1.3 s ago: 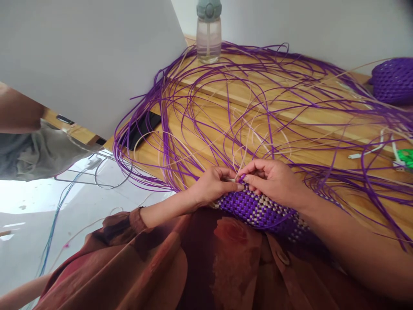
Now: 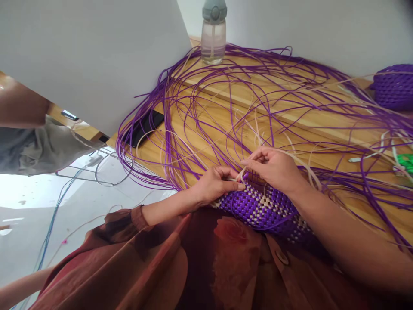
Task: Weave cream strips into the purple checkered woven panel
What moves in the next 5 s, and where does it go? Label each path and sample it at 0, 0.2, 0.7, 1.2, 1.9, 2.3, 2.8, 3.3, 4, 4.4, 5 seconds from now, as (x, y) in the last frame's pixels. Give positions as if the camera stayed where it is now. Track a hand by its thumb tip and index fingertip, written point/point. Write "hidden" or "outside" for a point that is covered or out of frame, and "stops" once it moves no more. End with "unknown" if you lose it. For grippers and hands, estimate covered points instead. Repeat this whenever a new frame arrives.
purple checkered woven panel: (272, 212) (273, 212) (273, 215) (274, 207) (275, 209) (277, 211) (275, 208) (277, 203) (277, 215) (278, 214) (272, 213)
long cream weaving strip: (248, 164) (260, 171) (266, 173) (256, 184) (253, 187) (254, 189) (255, 186) (256, 186) (255, 185) (256, 185) (253, 189)
left hand: (251, 187)/(243, 184) (249, 187)/(243, 184) (251, 179)/(241, 182) (251, 178)/(242, 183) (251, 179)/(241, 184) (256, 183)/(242, 183) (250, 180)/(240, 181) (251, 182)/(238, 182) (248, 182)/(241, 182) (253, 179)/(240, 183) (248, 185)/(239, 182)
right hand: (242, 159)/(250, 163) (251, 169)/(262, 177) (280, 164)/(263, 181) (256, 186)/(261, 189) (256, 189)/(257, 196) (254, 189)/(258, 196) (254, 206)/(258, 192) (264, 228)/(242, 211) (255, 173)/(260, 176) (254, 174)/(260, 181) (258, 194)/(261, 199)

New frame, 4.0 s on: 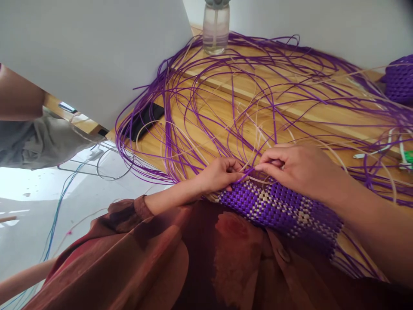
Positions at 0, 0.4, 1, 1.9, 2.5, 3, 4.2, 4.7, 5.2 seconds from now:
long cream weaving strip: (257, 180) (258, 180) (254, 184) (249, 165) (248, 164) (245, 161) hidden (258, 150) (247, 165)
right hand: (258, 168)/(262, 171) (257, 169)/(262, 176) (259, 189)/(263, 194) (250, 173)/(253, 174) (252, 171)/(245, 170) (251, 173)/(243, 167) unknown

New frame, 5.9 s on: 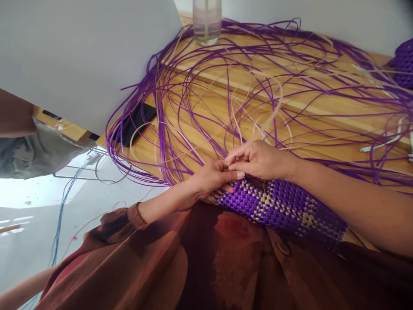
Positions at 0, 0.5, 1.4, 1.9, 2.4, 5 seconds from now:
long cream weaving strip: (253, 140) (227, 167) (220, 138) (226, 144) (236, 157) (234, 161)
left hand: (250, 178)/(241, 177) (246, 176)/(238, 174) (243, 177)/(235, 175) (242, 176)/(234, 176) (247, 178)/(238, 180) (244, 185)/(234, 180)
right hand: (233, 167)/(232, 171) (232, 159)/(231, 165) (238, 192)/(240, 193) (240, 200)/(241, 205) (240, 200)/(240, 202) unknown

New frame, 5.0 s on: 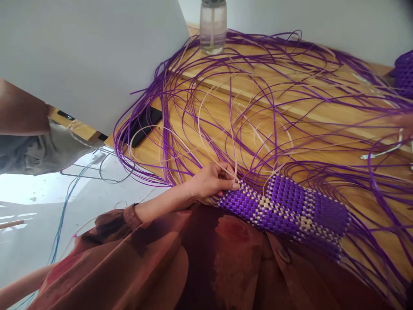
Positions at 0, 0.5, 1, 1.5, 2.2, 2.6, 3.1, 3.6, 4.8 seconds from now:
purple checkered woven panel: (283, 211) (276, 215) (272, 219) (273, 220) (272, 219) (272, 216) stops
long cream weaving strip: (236, 164) (231, 168) (240, 176) (241, 179) (240, 188) (238, 180) (236, 175) (240, 181) (244, 220)

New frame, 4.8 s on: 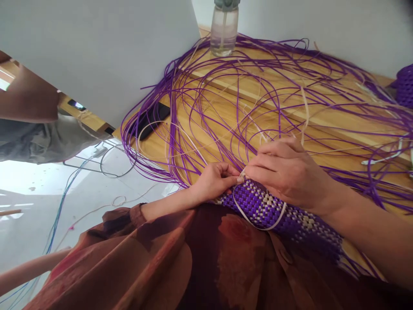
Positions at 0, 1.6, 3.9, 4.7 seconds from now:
long cream weaving strip: (248, 215) (252, 215) (272, 180) (246, 174)
left hand: (246, 180)/(239, 179) (252, 172)/(243, 178) (251, 174)/(240, 176) (251, 175)/(241, 176)
right hand: (253, 173)/(249, 174) (250, 182)/(259, 193) (300, 176)/(300, 167) (252, 171)/(258, 179)

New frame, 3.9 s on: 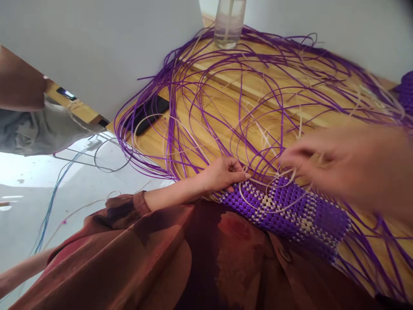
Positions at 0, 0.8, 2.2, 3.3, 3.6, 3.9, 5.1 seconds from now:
purple checkered woven panel: (283, 210) (281, 215) (275, 213) (274, 214) (273, 213) (272, 213) (282, 214)
long cream weaving strip: (274, 183) (246, 175) (248, 172) (247, 172) (244, 173) (243, 174) (251, 161)
left hand: (252, 175)/(240, 176) (252, 177)/(241, 177) (254, 183)/(242, 179) (250, 182)/(243, 179) (249, 183)/(243, 179) (249, 184)/(243, 180) (245, 180)/(241, 180)
right hand: (304, 180)/(304, 171) (253, 173)/(260, 180) (246, 165)/(251, 172) (248, 173)/(250, 174) (248, 172)/(246, 170) (249, 173)/(242, 170) (249, 118)/(247, 150)

